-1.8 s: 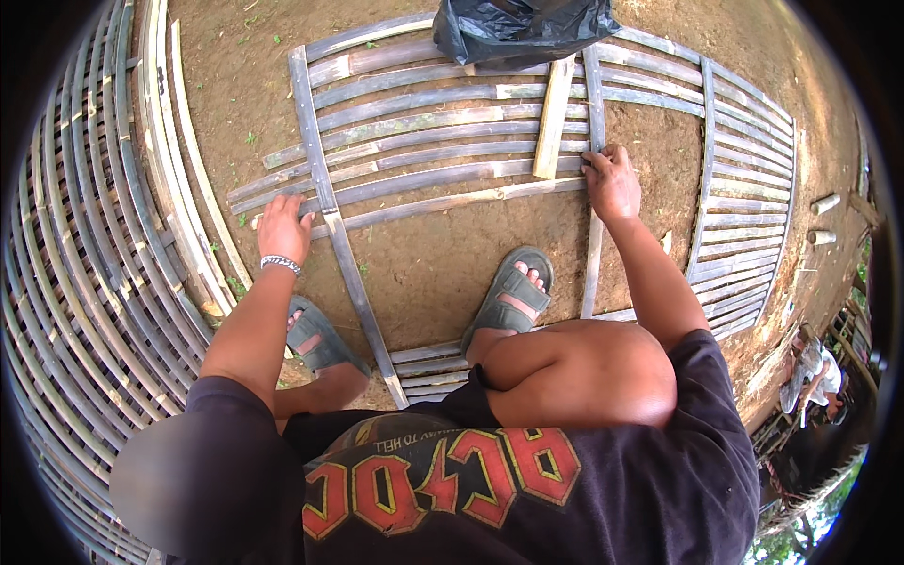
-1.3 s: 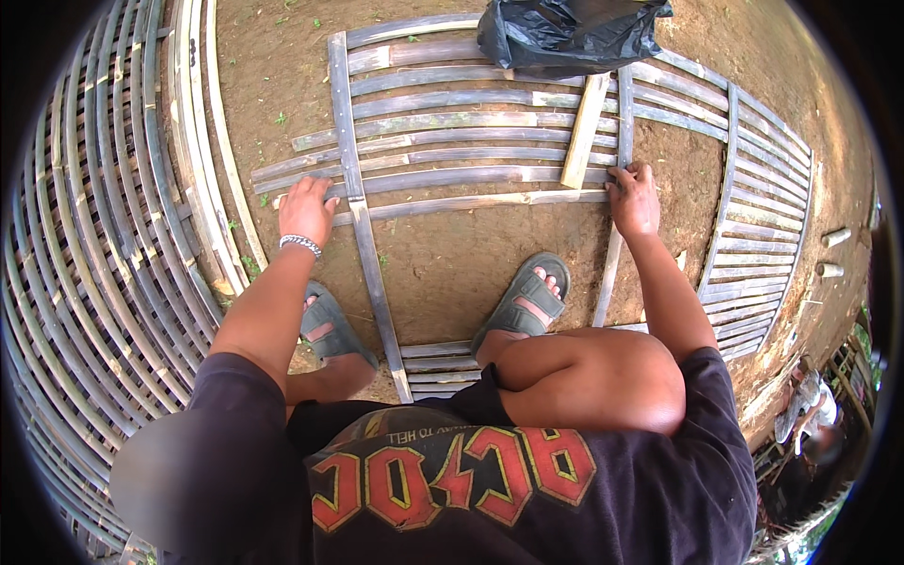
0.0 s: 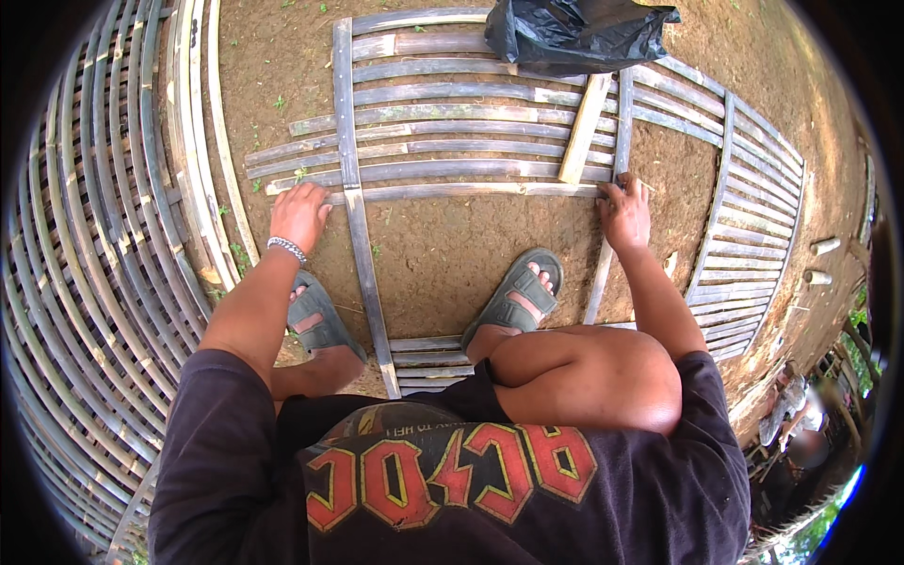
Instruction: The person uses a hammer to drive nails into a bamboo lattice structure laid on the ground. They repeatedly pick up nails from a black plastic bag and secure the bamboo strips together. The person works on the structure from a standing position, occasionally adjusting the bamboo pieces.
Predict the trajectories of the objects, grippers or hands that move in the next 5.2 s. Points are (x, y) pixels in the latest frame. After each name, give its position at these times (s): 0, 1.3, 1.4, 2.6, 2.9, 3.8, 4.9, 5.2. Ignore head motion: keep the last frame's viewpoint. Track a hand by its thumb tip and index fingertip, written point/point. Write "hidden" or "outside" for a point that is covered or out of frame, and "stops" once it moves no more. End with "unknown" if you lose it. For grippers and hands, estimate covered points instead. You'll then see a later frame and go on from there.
loose bamboo slat: (459, 188) (485, 187) stops
left hand: (326, 207)/(325, 195) (343, 205)/(336, 152) (342, 204)/(336, 151) (278, 227)/(249, 208) (362, 170)/(346, 142) (507, 214)/(514, 131) (500, 197)/(508, 118) (502, 198)/(511, 118)
right hand: (603, 204)/(603, 189) (612, 209)/(625, 182) (612, 207)/(624, 178) (594, 202)/(601, 171) (597, 199)/(601, 169) (602, 201)/(607, 169) (607, 184)/(595, 161) (575, 156)/(588, 142)

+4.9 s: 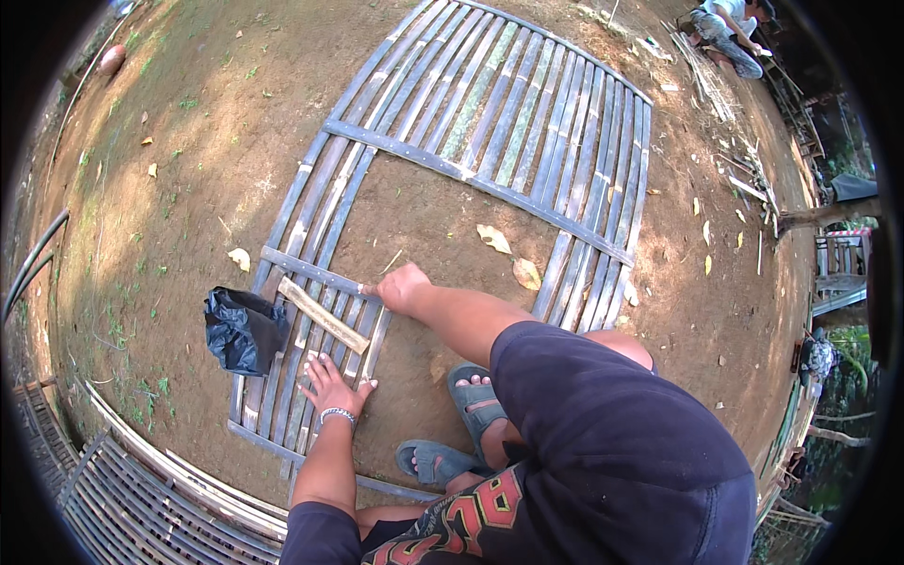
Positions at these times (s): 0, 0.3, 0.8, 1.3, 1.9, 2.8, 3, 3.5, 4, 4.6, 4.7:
wooden-handled hatchet hammer: (322, 315) (322, 315) (304, 301) (356, 264) (356, 266) (355, 264) (359, 261) (419, 275) (434, 282) (370, 267) (373, 264)
left hand: (374, 385)/(319, 357) (374, 385)/(319, 355) (377, 385)/(321, 355) (250, 360)/(247, 359) (278, 329)/(256, 318) (321, 292)/(320, 288) (326, 254)/(322, 253) (338, 254)/(333, 253) (328, 249)/(324, 249) (307, 284)/(306, 289) (297, 326)/(297, 333)
right hand: (385, 296)/(369, 295) (351, 326)/(347, 305) (325, 326)/(322, 292) (357, 290)/(360, 272) (359, 289)/(360, 271) (360, 290)/(362, 271) (363, 291)/(367, 276) (418, 315)/(420, 303) (423, 302)/(427, 299) (378, 296)/(392, 280) (379, 294)/(392, 278)

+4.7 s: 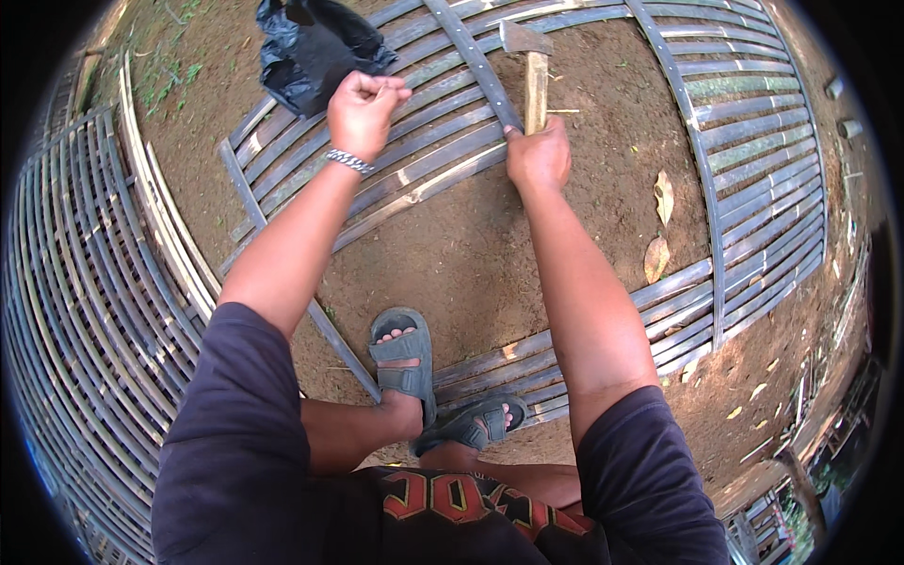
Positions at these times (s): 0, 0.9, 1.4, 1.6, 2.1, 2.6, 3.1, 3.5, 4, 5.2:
wooden-handled hatchet hammer: (535, 96) (527, 96) (522, 96) (523, 97) (521, 96) (550, 111) (576, 137) (567, 135) (567, 137) (578, 139)
loose bamboo slat: (390, 210) (378, 217) (378, 214) (379, 213) (379, 214) (380, 213) (366, 227) stops
small metal nail: hidden hidden hidden hidden hidden hidden (461, 126) (483, 117) (501, 123) (510, 120)
left hand: (390, 84)/(383, 90) (360, 214)/(355, 199) (362, 209)/(351, 204) (363, 209)/(352, 204) (364, 208)/(353, 202) (363, 208)/(355, 188) (456, 130)/(454, 123) (476, 117)/(474, 113) (499, 127)/(496, 122) (508, 126)/(505, 123)
right hand: (510, 130)/(538, 130) (507, 135)/(533, 126) (507, 136)/(531, 124) (508, 137)/(531, 124) (508, 137)/(530, 122) (521, 129)/(540, 126) (538, 138)/(552, 140) (533, 142)/(548, 142) (534, 142)/(549, 142) (540, 141)/(551, 141)

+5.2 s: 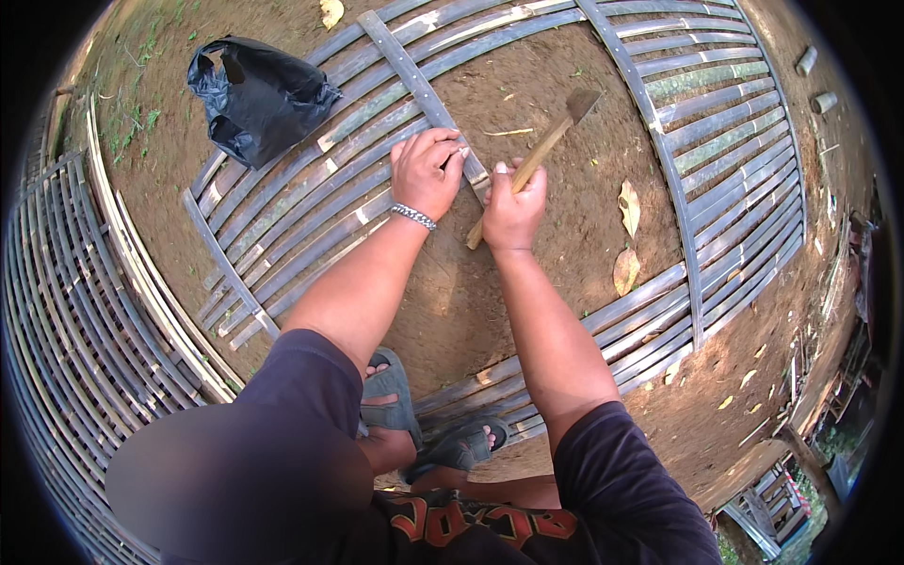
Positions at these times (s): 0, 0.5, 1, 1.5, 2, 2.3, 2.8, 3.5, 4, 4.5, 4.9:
wooden-handled hatchet hammer: (537, 158) (535, 154) (515, 197) (518, 193) (509, 193) (508, 195) (507, 199) (545, 173) (540, 176) (516, 197) (527, 205)
left hand: (463, 153)/(460, 150) (466, 154)/(463, 151) (466, 153)/(463, 152) (467, 153)/(463, 152) (467, 153)/(461, 153) (467, 154)/(462, 152) (468, 154)/(463, 155) (445, 142)/(444, 131) (471, 79)/(462, 50) stops
right hand: (498, 166)/(510, 163) (496, 166)/(509, 161) (507, 240)/(519, 213) (514, 235)/(525, 202) (511, 233)/(521, 200) (508, 234)/(520, 199) (508, 235)/(518, 203) (509, 187)/(521, 189) (505, 196)/(513, 197) (516, 242)/(526, 209) (516, 246)/(529, 207)

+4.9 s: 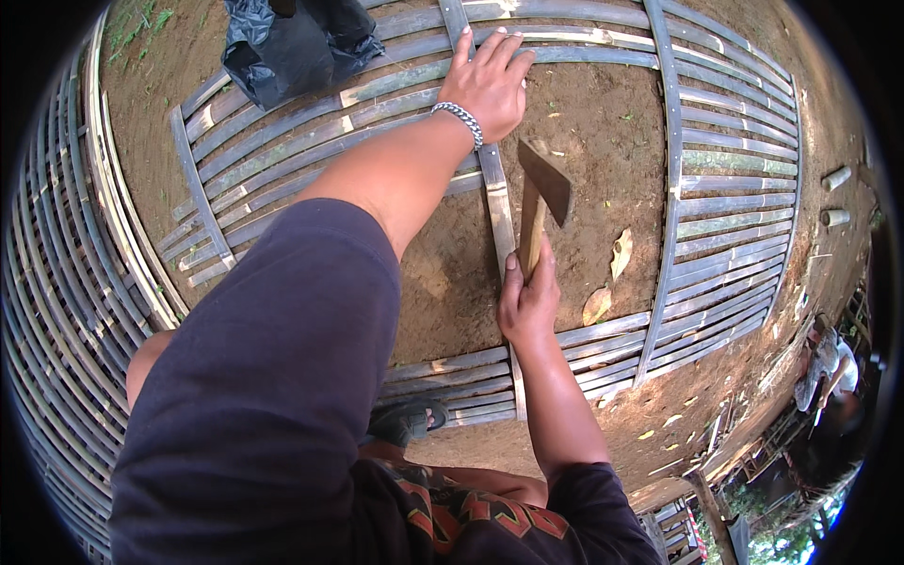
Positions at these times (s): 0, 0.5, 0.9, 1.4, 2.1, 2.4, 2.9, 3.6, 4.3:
wooden-handled hatchet hammer: (534, 226) (522, 224) (525, 219) (560, 248) (558, 211) (553, 205) (544, 197) stops
left hand: (518, 82)/(529, 51) (520, 81)/(530, 48) (520, 83)/(530, 51) (523, 80)/(533, 47) (518, 81)/(526, 51) (520, 149)/(517, 137) (510, 150)/(501, 137) (471, 148)/(478, 134) (479, 136)/(479, 129)
right hand: (510, 261)/(535, 228) (509, 256)/(531, 223) (521, 254)/(537, 219) (536, 256)/(541, 234) (516, 210)/(533, 207) (513, 205)/(524, 210) (501, 205)/(516, 203) stops

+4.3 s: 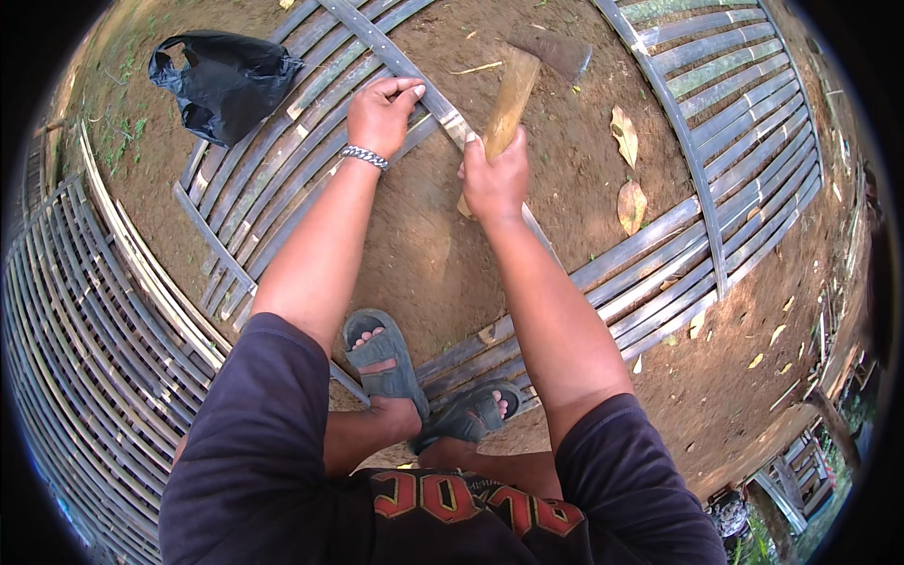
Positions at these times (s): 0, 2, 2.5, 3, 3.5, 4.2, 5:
wooden-handled hatchet hammer: (507, 113) (481, 135) (483, 123) (490, 122) (488, 126) (524, 123) (510, 127)
left hand: (420, 91)/(420, 86) (434, 94)/(433, 96) (434, 95)/(434, 97) (436, 94)/(436, 97) (436, 96)/(435, 98) (431, 20)/outside (432, 18)/outside
right hand: (470, 140)/(489, 133) (494, 182)/(504, 141) (491, 177)/(496, 132) (492, 178)/(498, 131) (494, 176)/(501, 133) (499, 155)/(510, 140) (503, 185)/(512, 137)

